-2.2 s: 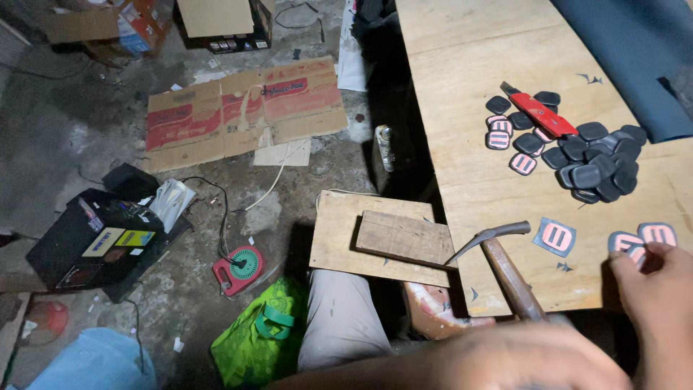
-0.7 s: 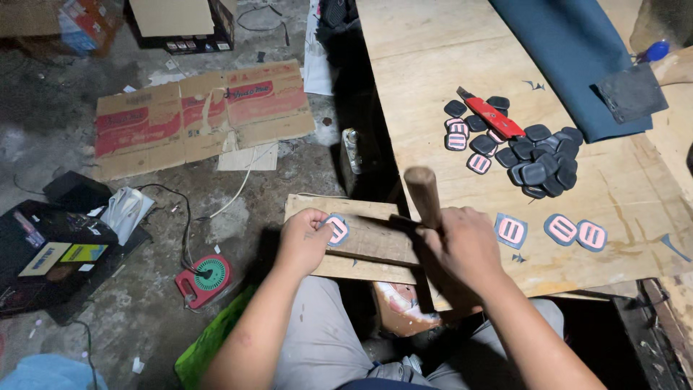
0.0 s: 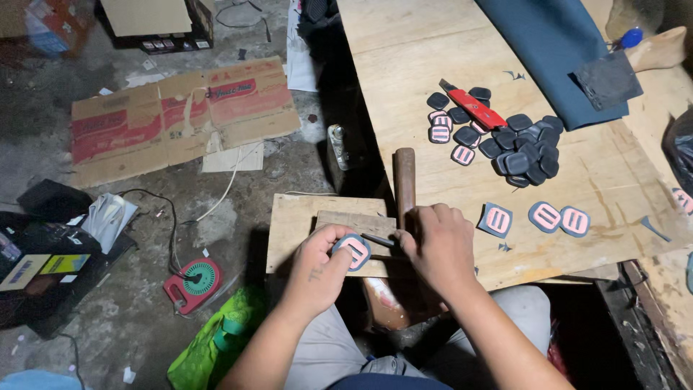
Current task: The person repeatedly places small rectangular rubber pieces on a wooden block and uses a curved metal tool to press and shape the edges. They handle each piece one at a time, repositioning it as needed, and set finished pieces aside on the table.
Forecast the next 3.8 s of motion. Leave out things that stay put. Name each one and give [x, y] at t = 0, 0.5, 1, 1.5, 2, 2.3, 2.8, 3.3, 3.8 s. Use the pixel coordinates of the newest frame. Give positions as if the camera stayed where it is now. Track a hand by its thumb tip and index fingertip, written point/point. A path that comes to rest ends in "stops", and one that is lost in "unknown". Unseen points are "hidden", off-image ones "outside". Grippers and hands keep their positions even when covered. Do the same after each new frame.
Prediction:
wooden-handled hammer with curved metal head: [405, 195] [406, 200] [405, 196] [421, 193] [324, 161] [323, 179] [325, 181] stops
pink-faced rubber piece with black back: [352, 251] [363, 258] [357, 250] [324, 228] stops
left hand: [350, 249]/[357, 239] [367, 261]/[371, 253] [354, 248]/[358, 239] [319, 227]/[320, 221] [323, 222]/[321, 219] [321, 223]/[319, 220] [319, 224]/[318, 223] stops
right hand: [400, 235]/[416, 221] [385, 259]/[386, 258] [405, 215]/[423, 168] [406, 225]/[419, 209] [335, 206]/[351, 184] [340, 222]/[355, 202] [340, 223]/[355, 204] stops

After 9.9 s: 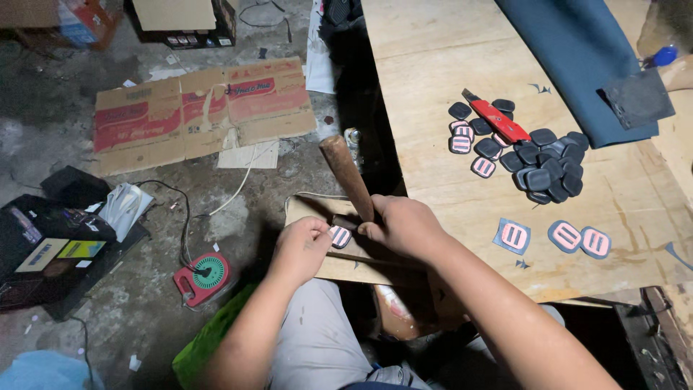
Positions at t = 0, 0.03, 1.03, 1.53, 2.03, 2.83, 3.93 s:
wooden-handled hammer with curved metal head: [352, 186] [351, 183] [346, 181] [356, 191] [359, 196] [357, 189] [368, 191]

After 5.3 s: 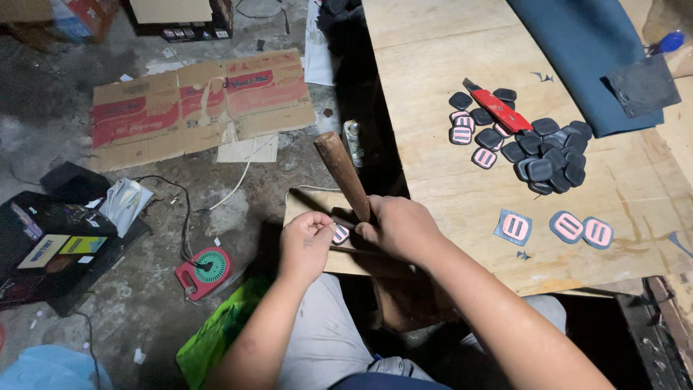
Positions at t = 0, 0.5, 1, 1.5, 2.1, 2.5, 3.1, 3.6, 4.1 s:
wooden-handled hammer with curved metal head: [348, 184] [330, 185] [335, 192] [475, 246] [449, 271] [426, 260] [425, 264] [437, 266] [426, 267]
pink-faced rubber piece with black back: [339, 233] [337, 234] [342, 235] [372, 239] [389, 250] [388, 251] [390, 244] [393, 250] [387, 245]
left hand: [334, 225]/[335, 222] [333, 229]/[329, 225] [338, 232]/[330, 231] [370, 254]/[363, 238] [387, 265]/[387, 252] [387, 266]/[387, 252] [395, 263]/[392, 251] [394, 268]/[392, 253] [400, 260]/[388, 242]
right hand: [360, 228]/[368, 212] [354, 228]/[363, 212] [364, 230]/[365, 213] [450, 248]/[445, 213] [439, 269]/[439, 237] [418, 263]/[423, 244] [422, 269]/[424, 249] [434, 268]/[431, 250] [425, 270]/[426, 247]

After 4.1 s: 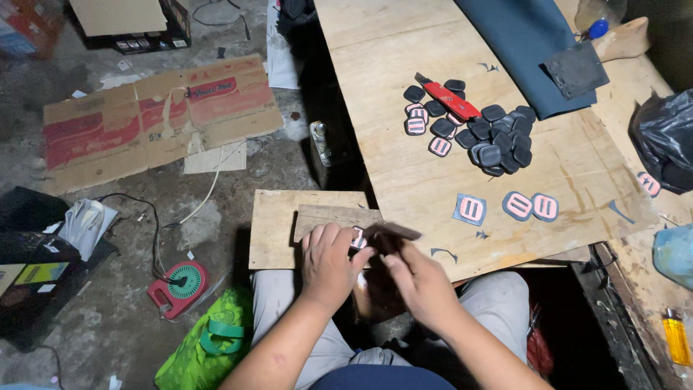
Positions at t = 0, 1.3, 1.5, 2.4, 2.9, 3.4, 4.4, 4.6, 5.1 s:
wooden-handled hammer with curved metal head: [396, 256] [417, 285] [425, 284] [447, 271] [429, 281] [429, 237] [452, 233] stops
pink-faced rubber piece with black back: [357, 238] [347, 245] [349, 250] [354, 252] [354, 253] [359, 245] [490, 181] [524, 158] [524, 158]
left hand: [371, 252]/[357, 236] [352, 249]/[347, 234] [354, 254]/[349, 240] [355, 253]/[357, 245] [354, 250]/[351, 239] [340, 242]/[353, 235] [330, 210]/[317, 197] [327, 218]/[312, 210] [325, 222]/[313, 211]
right hand: [396, 259]/[395, 237] [415, 266]/[401, 261] [424, 261]/[407, 256] [434, 255]/[425, 250] [420, 269]/[411, 254] [418, 249]/[427, 224] [488, 183]/[487, 177] [526, 164]/[538, 156] [492, 218]/[512, 210]

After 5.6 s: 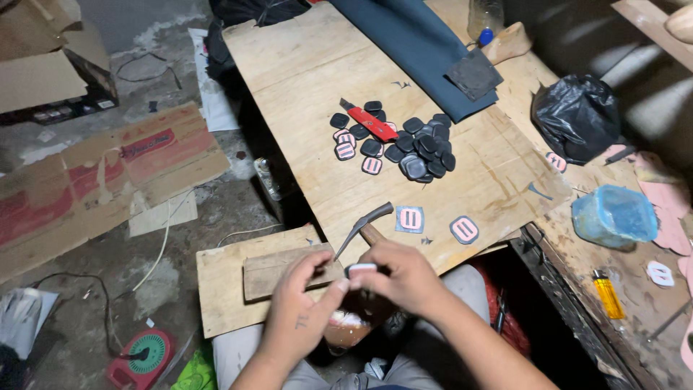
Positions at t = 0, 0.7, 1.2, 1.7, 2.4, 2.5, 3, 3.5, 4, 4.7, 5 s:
wooden-handled hammer with curved metal head: [375, 238] [392, 242] [320, 198] [235, 208] [251, 216] [245, 213] [244, 216] [233, 214] [232, 219] [237, 227] [239, 222]
pink and grey rounded rubber piece: [362, 269] [255, 274] [260, 270] [259, 271] [259, 273] stops
left hand: [333, 282]/[325, 261] [259, 272]/[260, 263] [268, 261]/[267, 255] [266, 263]/[260, 259] [263, 263]/[258, 263] [262, 264]/[257, 265] [263, 265]/[262, 260] [262, 264]/[260, 262] [259, 268]/[259, 266] stops
right hand: [361, 276]/[371, 266] [429, 265]/[433, 229] [329, 227]/[339, 210] [275, 249]/[287, 224] [280, 256]/[296, 233] [275, 255]/[291, 231] [276, 256]/[292, 234] [277, 252]/[288, 228] [277, 253]/[288, 229] [283, 260]/[292, 236] [279, 260]/[289, 235]

